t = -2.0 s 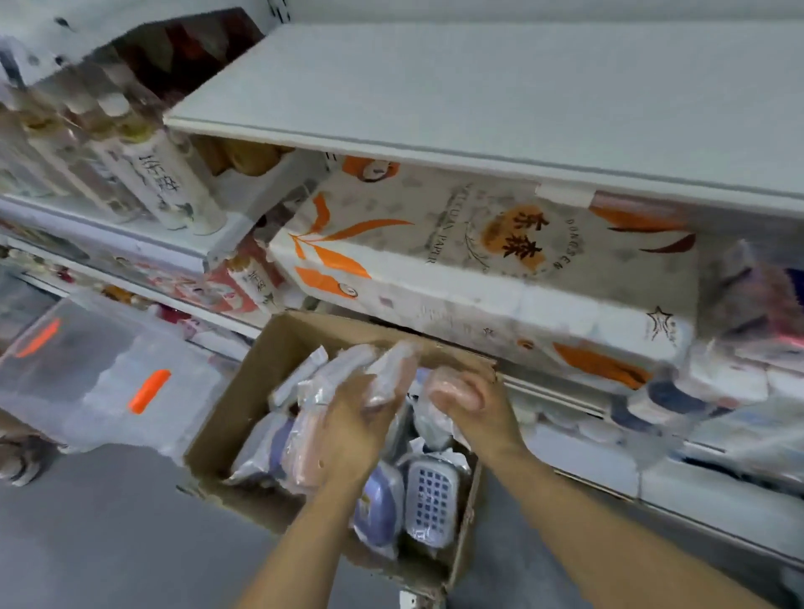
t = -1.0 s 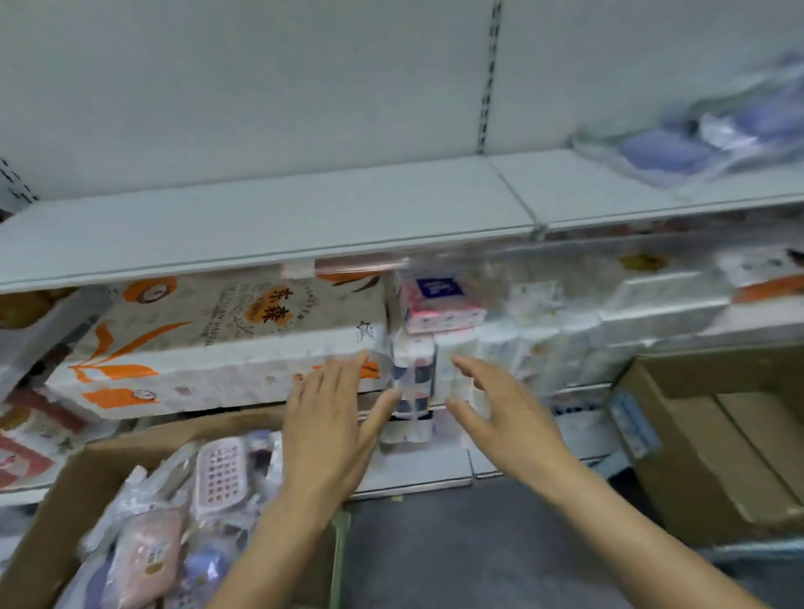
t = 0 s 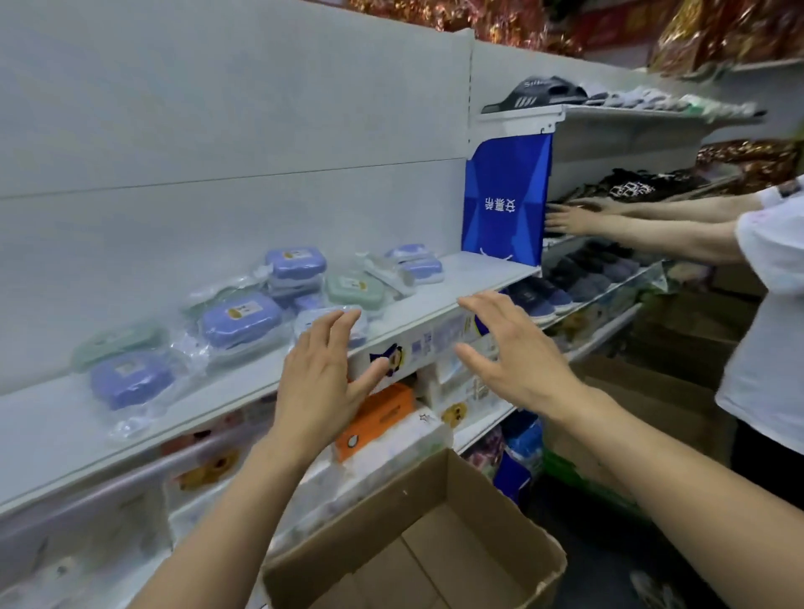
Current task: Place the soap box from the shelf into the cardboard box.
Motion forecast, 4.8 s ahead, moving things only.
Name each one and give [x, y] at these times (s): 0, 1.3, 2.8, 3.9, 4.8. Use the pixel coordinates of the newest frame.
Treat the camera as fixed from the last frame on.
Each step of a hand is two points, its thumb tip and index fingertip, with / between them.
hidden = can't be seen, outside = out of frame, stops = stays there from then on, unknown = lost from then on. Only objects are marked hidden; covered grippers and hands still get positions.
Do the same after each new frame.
grey soap box: [387, 274] [402, 257] [245, 523] hidden hidden
blue soap box: [408, 254] [405, 251] [302, 402] hidden hidden
left hand: [384, 357]/[355, 310] [404, 263]/[370, 242] [247, 518]/[102, 513] unknown
right hand: [457, 343]/[461, 295] [405, 256]/[402, 250] [272, 404]/[266, 360] unknown

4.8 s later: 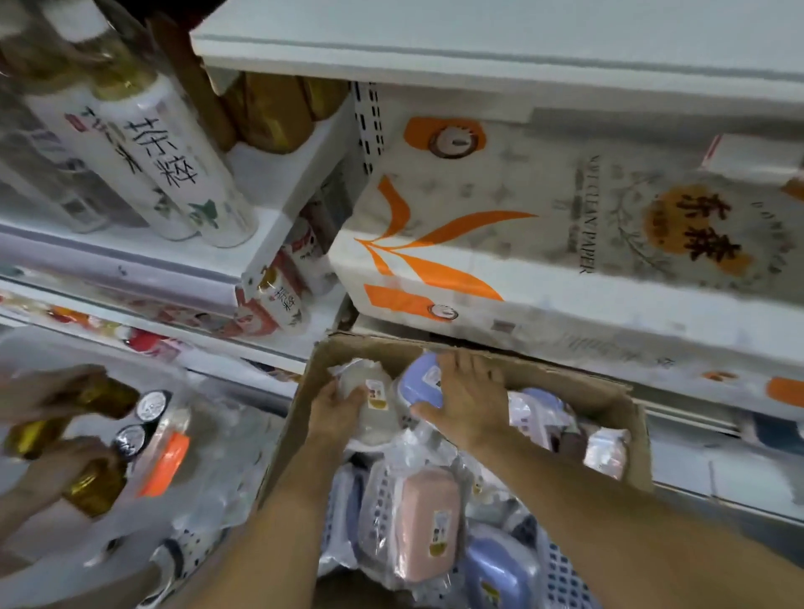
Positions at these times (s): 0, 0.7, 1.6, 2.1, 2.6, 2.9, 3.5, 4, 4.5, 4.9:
grey soap box: [368, 402] [340, 407] stops
left hand: [362, 391]/[349, 386] outside unknown
right hand: [412, 402]/[439, 355] outside unknown

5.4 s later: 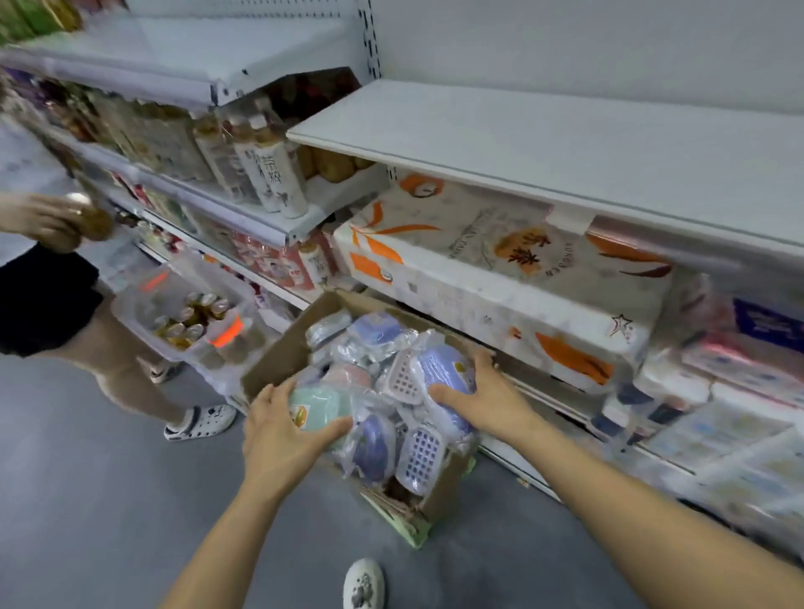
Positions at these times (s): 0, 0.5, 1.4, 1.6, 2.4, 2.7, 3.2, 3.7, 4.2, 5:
green soap box: [319, 409] [296, 370] [286, 376] stops
blue soap box: [445, 380] [360, 401] [362, 419] stops
left hand: [352, 417]/[291, 378] [306, 376]/[279, 350] [419, 365]/[418, 312] [663, 526]/[641, 384] unknown
right hand: [428, 388]/[461, 353] [342, 406]/[392, 387] [476, 385]/[508, 335] outside unknown

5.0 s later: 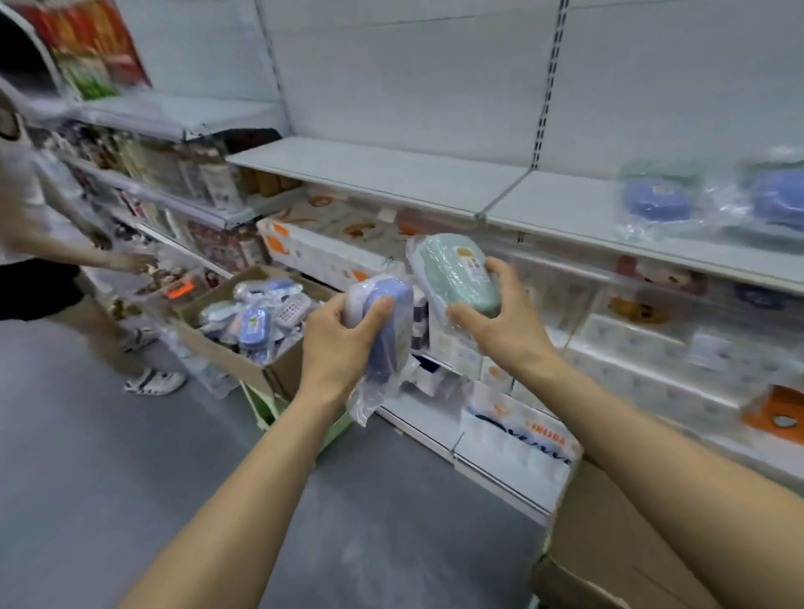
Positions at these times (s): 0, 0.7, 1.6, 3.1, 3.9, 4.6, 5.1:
blue soap box with white slotted base: [381, 326] [219, 280] [252, 291] hidden hidden hidden hidden
green soap box: [457, 276] [300, 249] [295, 302] hidden hidden hidden hidden
green soap box with white slotted base: [803, 164] [803, 164] [803, 164] [803, 164] outside outside [767, 155]
left hand: [389, 297]/[365, 328] [213, 253]/[204, 276] [246, 297]/[247, 283] [604, 260]/[628, 202] outside outside [767, 195]/[691, 143]
right hand: [448, 306]/[479, 255] [284, 257]/[311, 238] [276, 304]/[302, 294] [698, 286]/[756, 237] outside outside outside

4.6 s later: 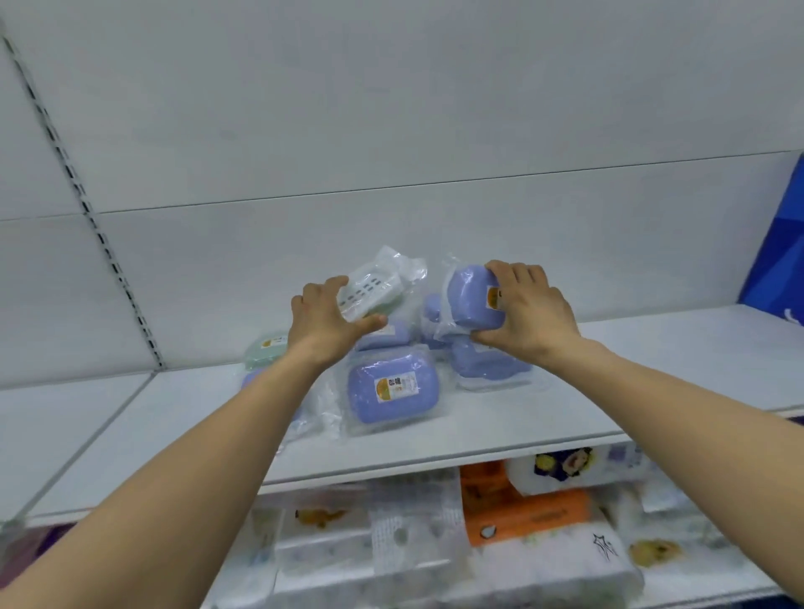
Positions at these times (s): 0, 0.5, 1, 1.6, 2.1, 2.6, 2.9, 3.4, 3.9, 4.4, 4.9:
green soap box with white slotted base: [374, 290] [198, 471] outside outside outside outside outside outside stops
blue soap box: [477, 298] [404, 425] outside outside outside outside outside outside stops
blue soap box: [393, 387] [393, 387] [393, 387] [393, 387] [393, 387] [393, 387] [393, 387] [393, 387] [393, 387] [393, 387] [378, 393]
left hand: [384, 315]/[346, 276] [244, 504]/[157, 431] outside outside outside outside outside outside unknown
right hand: [473, 331]/[490, 273] [385, 478]/[429, 368] outside outside outside outside outside outside unknown

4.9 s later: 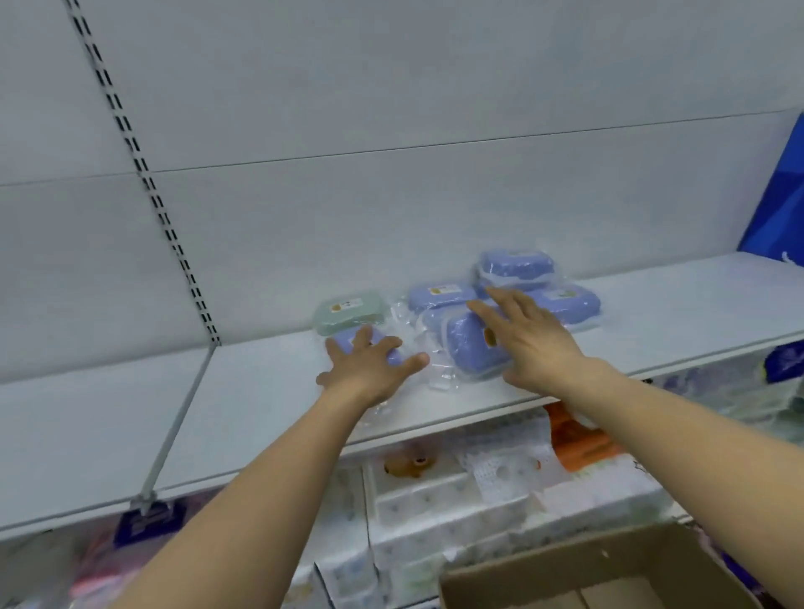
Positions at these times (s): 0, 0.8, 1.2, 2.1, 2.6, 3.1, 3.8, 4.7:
blue soap box: [364, 345] [227, 503] outside outside outside outside hidden hidden
blue soap box: [477, 342] [411, 395] outside outside outside outside hidden hidden
left hand: [425, 353]/[399, 342] [281, 546]/[172, 496] outside unknown
right hand: [512, 357]/[477, 297] [415, 454]/[414, 362] outside outside outside outside outside [542, 537]/[576, 424]

